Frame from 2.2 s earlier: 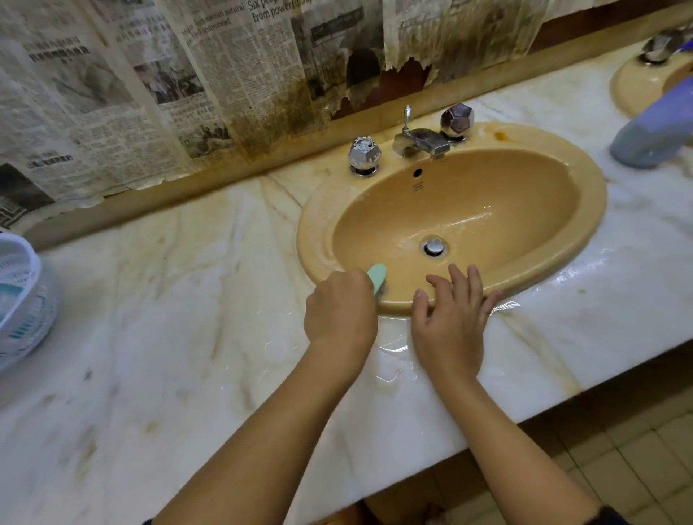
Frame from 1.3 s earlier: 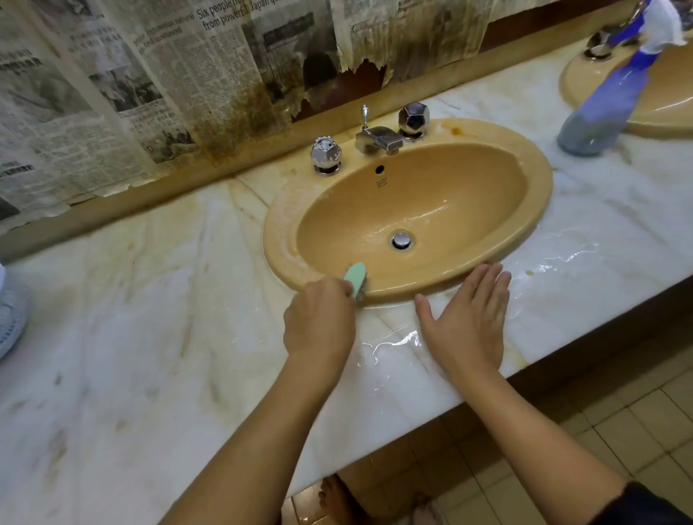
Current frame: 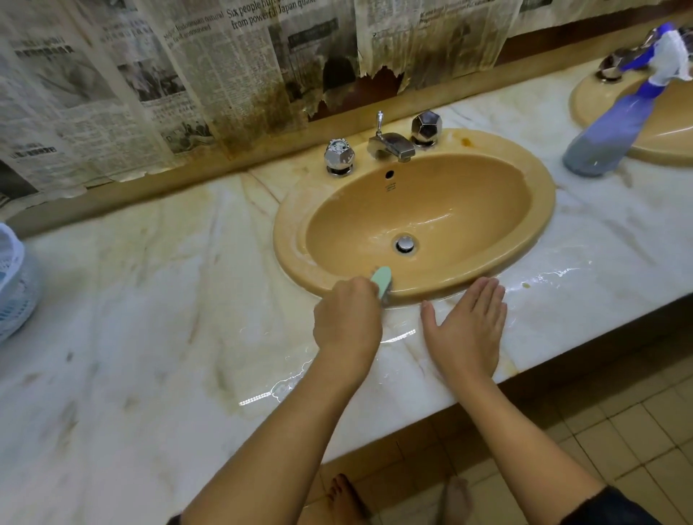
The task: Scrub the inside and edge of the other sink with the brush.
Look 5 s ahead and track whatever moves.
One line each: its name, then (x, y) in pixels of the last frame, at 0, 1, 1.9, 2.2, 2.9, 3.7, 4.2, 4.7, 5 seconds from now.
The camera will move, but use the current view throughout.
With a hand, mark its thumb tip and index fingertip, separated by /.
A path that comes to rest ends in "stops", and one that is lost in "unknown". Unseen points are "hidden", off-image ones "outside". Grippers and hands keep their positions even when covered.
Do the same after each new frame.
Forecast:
mint green scrub brush: (380, 284) (418, 280) (444, 281) (444, 272) (481, 264) (486, 238) (530, 240) (516, 217) (525, 213)
left hand: (369, 287)/(371, 291) (408, 295)/(409, 288) (433, 296)/(437, 291) (436, 284)/(433, 280) (477, 278)/(469, 271) (482, 253)/(478, 252) (533, 249)/(523, 244) (516, 229)/(509, 226) (523, 219)/(510, 221)
right hand: (430, 303)/(490, 281) (472, 290)/(525, 259) (478, 290)/(527, 257) (495, 286)/(538, 247) (520, 257)/(557, 216) (551, 242)/(577, 202) (555, 241)/(569, 207) stops

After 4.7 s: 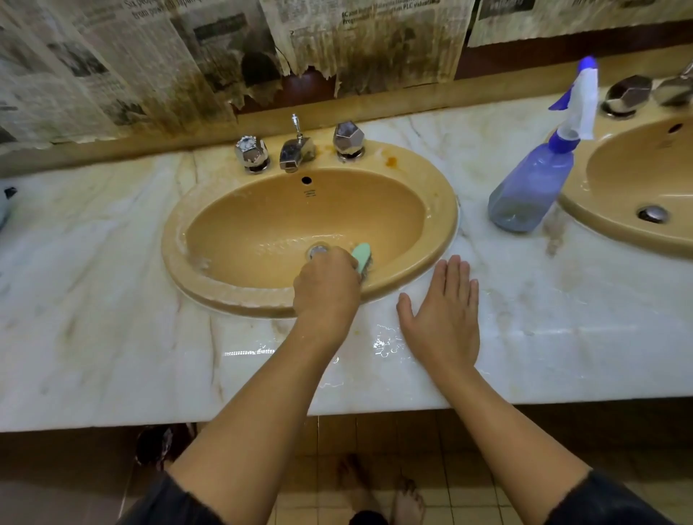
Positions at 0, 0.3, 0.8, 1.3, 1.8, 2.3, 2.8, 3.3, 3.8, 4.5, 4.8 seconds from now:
mint green scrub brush: (360, 258) (369, 256) (379, 272) (392, 248) (422, 253) (435, 222) (451, 215) (439, 198) (441, 191) (431, 177) (439, 173)
left hand: (349, 271)/(353, 265) (358, 262)/(356, 260) (365, 287)/(370, 271) (384, 262)/(381, 253) (416, 268)/(409, 254) (433, 236)/(428, 225) (446, 228)/(447, 226) (439, 216)/(438, 212) (438, 206)/(438, 205) (420, 187)/(426, 191) (423, 178)/(427, 174)
right hand: (409, 294)/(451, 262) (412, 297)/(453, 264) (417, 299)/(451, 260) (448, 284)/(459, 250) (459, 260)/(468, 229) (474, 251)/(489, 216) (476, 253)/(489, 217) (477, 254)/(490, 217) (475, 253)/(489, 217) (474, 251)/(488, 216) (476, 244)/(487, 212)

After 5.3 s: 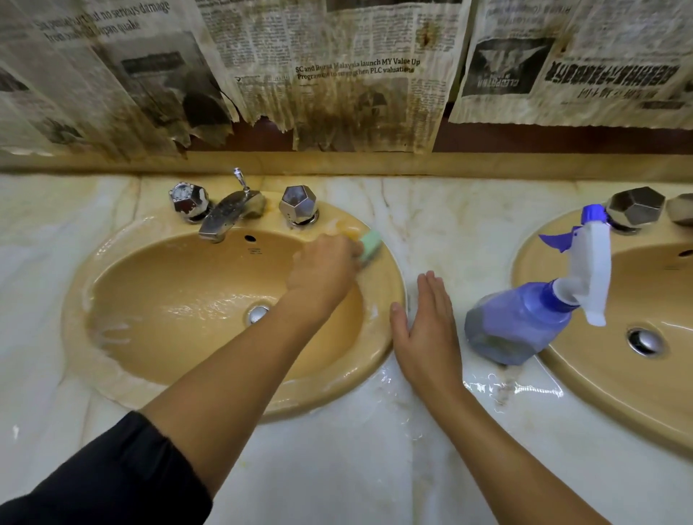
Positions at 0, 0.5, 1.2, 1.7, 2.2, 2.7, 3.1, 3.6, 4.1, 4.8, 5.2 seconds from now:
mint green scrub brush: (367, 247) (358, 228) (359, 231) (367, 258) (334, 220) (332, 208) (330, 208) (325, 212) (308, 226) (331, 208) (351, 229)
left hand: (351, 258)/(360, 253) (345, 241)/(352, 234) (340, 241)/(351, 231) (352, 264)/(361, 250) (315, 233)/(325, 224) (313, 220)/(322, 207) (347, 210)/(328, 204) (354, 213)/(320, 207) (316, 239)/(308, 221) (338, 216)/(328, 204) (347, 238)/(345, 220)
right hand: (400, 302)/(424, 275) (390, 300)/(412, 274) (387, 300)/(412, 272) (392, 300)/(415, 272) (375, 267)/(391, 245) (387, 253)/(384, 240) stops

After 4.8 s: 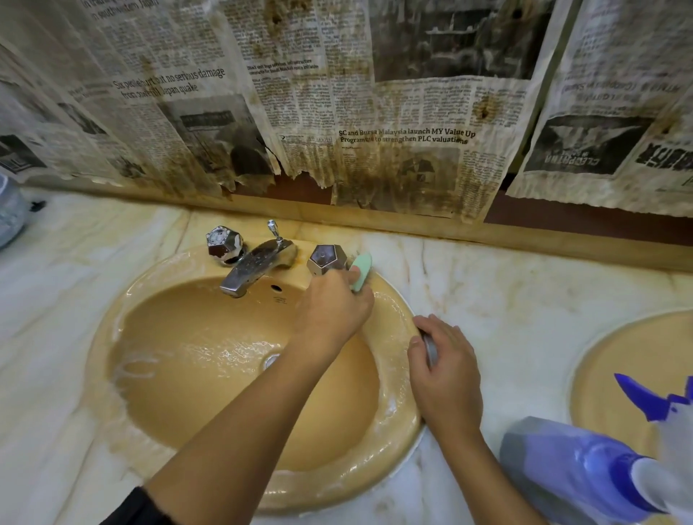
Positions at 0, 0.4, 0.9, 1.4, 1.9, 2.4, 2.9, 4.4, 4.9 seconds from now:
mint green scrub brush: (360, 273) (378, 300) (366, 314) (381, 307) (370, 275) (295, 284) (285, 267) (292, 263) (281, 264)
left hand: (366, 285)/(358, 267) (372, 311)/(373, 289) (356, 329)/(356, 310) (362, 331)/(352, 324) (307, 311)/(319, 296) (169, 254)/(183, 240) (204, 270)/(201, 247) (209, 269)/(205, 249) (210, 270)/(205, 250)
right hand: (420, 339)/(414, 319) (420, 339)/(413, 319) (420, 337)/(415, 321) (376, 304)/(377, 338) (366, 273)/(355, 293) (297, 302)/(310, 299) (280, 281)/(296, 273) (294, 273)/(292, 288) (286, 274)/(280, 289)

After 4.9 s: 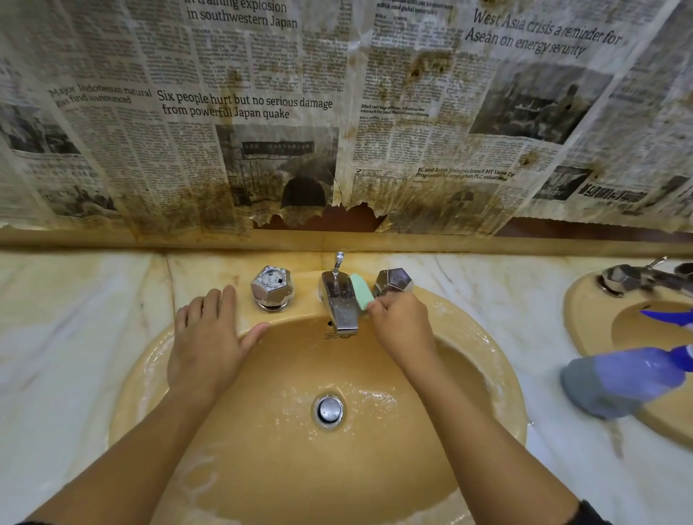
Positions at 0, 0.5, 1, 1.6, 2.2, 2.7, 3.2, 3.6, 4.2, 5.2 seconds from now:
mint green scrub brush: (364, 294) (401, 306) (407, 284) (402, 284) (421, 292) (432, 286) (426, 286) (414, 264) (394, 257) (387, 297)
right hand: (375, 303)/(369, 320) (420, 310)/(418, 306) (429, 283)/(417, 287) (424, 283)/(413, 288) (428, 308)/(421, 298) (435, 306)/(432, 319) (440, 296)/(428, 288) (433, 271)/(420, 268) (403, 247)/(394, 252) (397, 268)/(398, 272)

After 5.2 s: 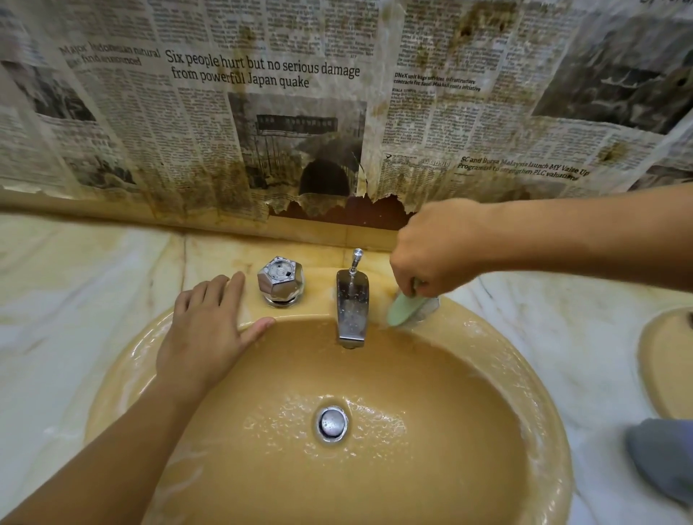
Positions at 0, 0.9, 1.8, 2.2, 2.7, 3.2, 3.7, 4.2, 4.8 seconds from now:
mint green scrub brush: (406, 307) (398, 301) (375, 277) (374, 282) (377, 310) (382, 285) (380, 311) (386, 308) (376, 308)
right hand: (421, 274)/(422, 279) (416, 278)/(411, 280) (384, 290)/(378, 294) (386, 299)/(375, 305) (390, 328)/(379, 326) (397, 302)/(386, 296) (391, 326)/(383, 315) (399, 329)/(388, 308) (395, 322)/(380, 306)

